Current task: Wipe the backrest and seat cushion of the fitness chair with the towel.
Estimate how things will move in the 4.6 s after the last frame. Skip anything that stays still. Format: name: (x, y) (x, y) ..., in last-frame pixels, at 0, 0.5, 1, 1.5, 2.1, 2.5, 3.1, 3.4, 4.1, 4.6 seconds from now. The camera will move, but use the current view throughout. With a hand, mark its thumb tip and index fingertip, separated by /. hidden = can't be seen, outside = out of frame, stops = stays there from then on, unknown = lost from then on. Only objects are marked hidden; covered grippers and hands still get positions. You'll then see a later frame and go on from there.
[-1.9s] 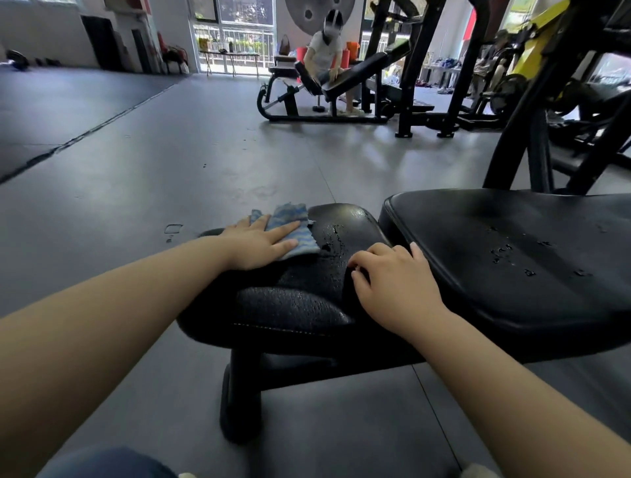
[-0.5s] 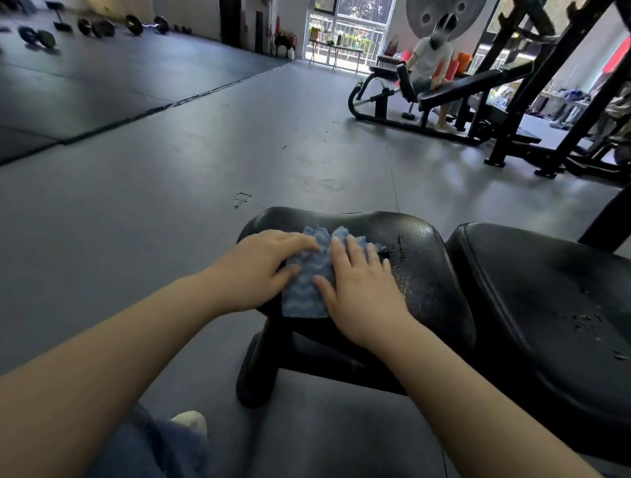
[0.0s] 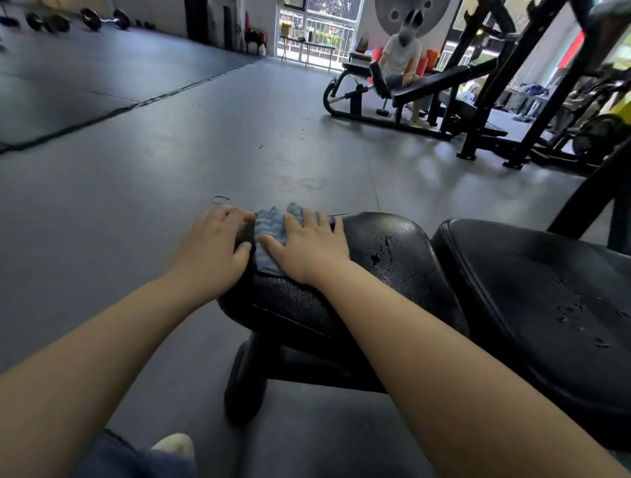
blue and white striped towel: (281, 237) (401, 233) (342, 242) (425, 254) (410, 286) (398, 284) (381, 232) (406, 282) (289, 271) (351, 229)
left hand: (247, 241)/(248, 221) (293, 258)/(297, 248) (283, 250)/(297, 220) (302, 269)/(312, 267) (333, 280)/(332, 267) (346, 298)/(343, 284) (344, 298)/(343, 284) (342, 301)/(341, 281) (233, 259)/(252, 239) (229, 258)/(252, 240)
right hand: (262, 233)/(287, 210) (401, 229)/(425, 222) (291, 252)/(301, 221) (405, 265)/(417, 240) (439, 248)/(429, 249) (403, 278)/(413, 251) (390, 228)/(391, 217) (402, 286)/(403, 251) (264, 306)/(284, 271) (329, 230)/(349, 211)

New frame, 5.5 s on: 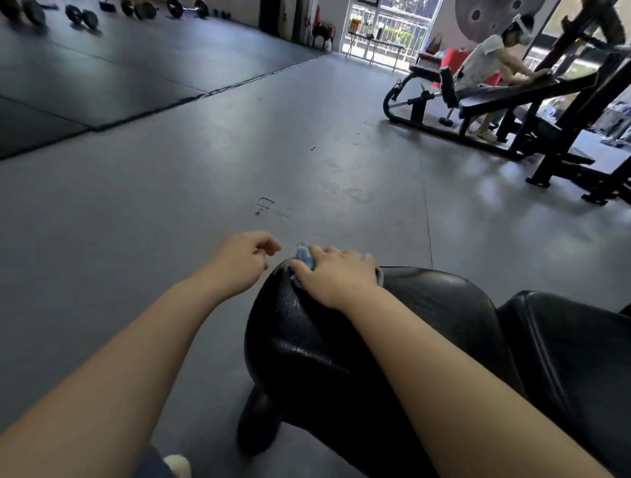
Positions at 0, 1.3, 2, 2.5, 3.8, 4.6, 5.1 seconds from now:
blue and white striped towel: (308, 258) (494, 365) outside outside outside outside outside
left hand: (254, 250)/(276, 249) (469, 420)/(473, 380) outside outside outside/(630, 462) outside outside
right hand: (294, 260)/(307, 255) (480, 372)/(493, 335) outside outside outside outside outside

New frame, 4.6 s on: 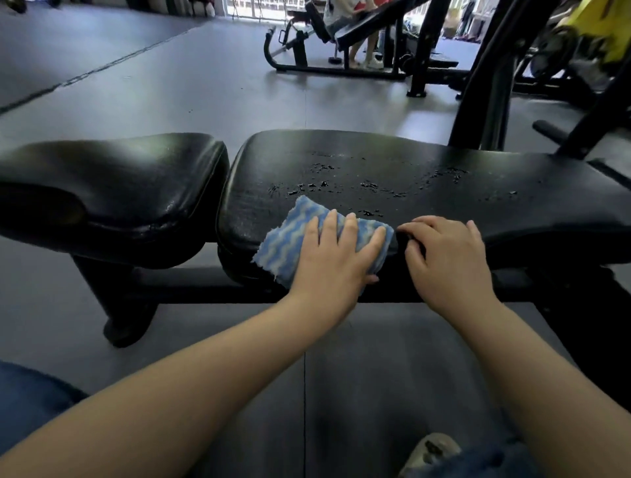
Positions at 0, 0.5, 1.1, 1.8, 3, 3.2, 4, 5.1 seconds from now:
blue and white striped towel: (311, 239) (279, 238) (324, 259) (251, 245) (450, 245) (479, 225) (545, 221) outside
left hand: (359, 293)/(359, 237) (283, 284)/(322, 271) (327, 300)/(366, 296) (244, 281)/(283, 283) (422, 199)/(449, 183) (444, 218)/(472, 194) (515, 222)/(533, 199) (564, 209)/(579, 183)
right hand: (413, 242)/(401, 232) (394, 251)/(395, 227) (390, 274)/(385, 243) (406, 249)/(398, 232) (378, 250)/(388, 235) (462, 238)/(465, 219) (514, 220)/(522, 208) (609, 217)/(618, 203)

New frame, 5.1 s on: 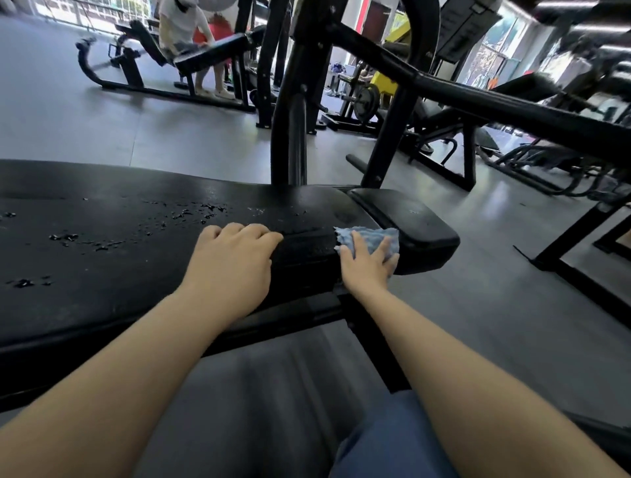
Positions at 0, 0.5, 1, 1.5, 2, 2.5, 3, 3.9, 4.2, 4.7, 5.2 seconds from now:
blue and white striped towel: (368, 242) (357, 223) (333, 195) (376, 234) (357, 258) (347, 267) (319, 277) (148, 342) (50, 386) (47, 378) outside
left hand: (273, 249)/(288, 221) (319, 251)/(324, 228) (322, 253)/(323, 232) (308, 266)/(318, 240) (301, 274)/(318, 243) (276, 274)/(302, 245) (223, 304)/(260, 261) (61, 399)/(64, 337) (36, 473)/(50, 439) (97, 364)/(2, 373) outside
right hand: (344, 244)/(354, 230) (350, 230)/(349, 215) (327, 203)/(331, 190) (360, 233)/(370, 223) (346, 246)/(376, 254) (343, 251)/(365, 270) (316, 251)/(345, 274) (123, 340)/(194, 311) (48, 370)/(136, 335) (111, 375)/(112, 381) outside

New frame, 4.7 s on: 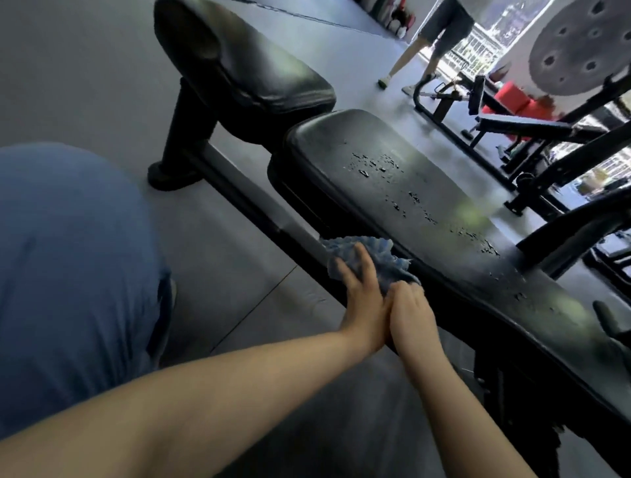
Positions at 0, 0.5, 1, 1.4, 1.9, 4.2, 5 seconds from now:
blue and white striped towel: (367, 260) (333, 229) (284, 175) (290, 155) (301, 144) (611, 373) outside
left hand: (391, 276)/(355, 240) (373, 217)/(319, 197) (309, 170)/(276, 140) (291, 143)/(290, 125) (304, 134)/(307, 118) outside outside
right hand: (394, 289)/(382, 291) (381, 250)/(374, 238) (340, 197)/(344, 188) (342, 200)/(347, 194) (344, 197)/(345, 194) outside outside

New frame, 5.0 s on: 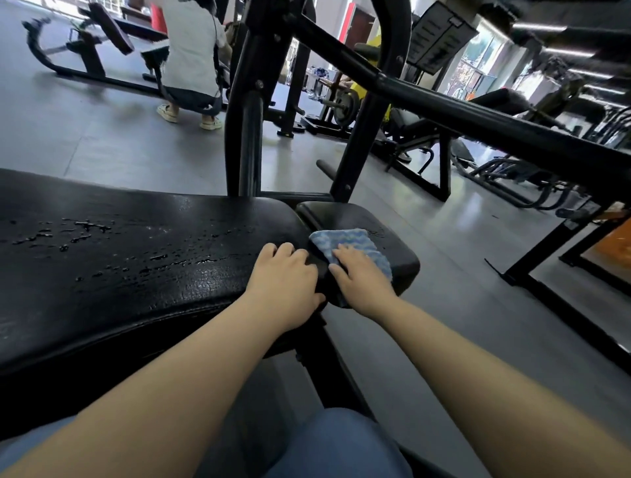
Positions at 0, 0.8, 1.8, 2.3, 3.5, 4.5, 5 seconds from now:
blue and white striped towel: (351, 251) (319, 242) (312, 231) (415, 271) (386, 236) (362, 212) (405, 252)
left hand: (330, 287)/(316, 262) (304, 285)/(303, 261) (332, 271)/(321, 247) (353, 282)/(350, 254) (382, 272)/(375, 250) (383, 273)/(378, 249) (364, 279)/(367, 248)
right hand: (329, 264)/(332, 248) (314, 260)/(302, 247) (324, 250)/(313, 233) (421, 272)/(414, 259) (385, 241)/(388, 233) (355, 214)/(359, 203) (405, 236)/(394, 246)

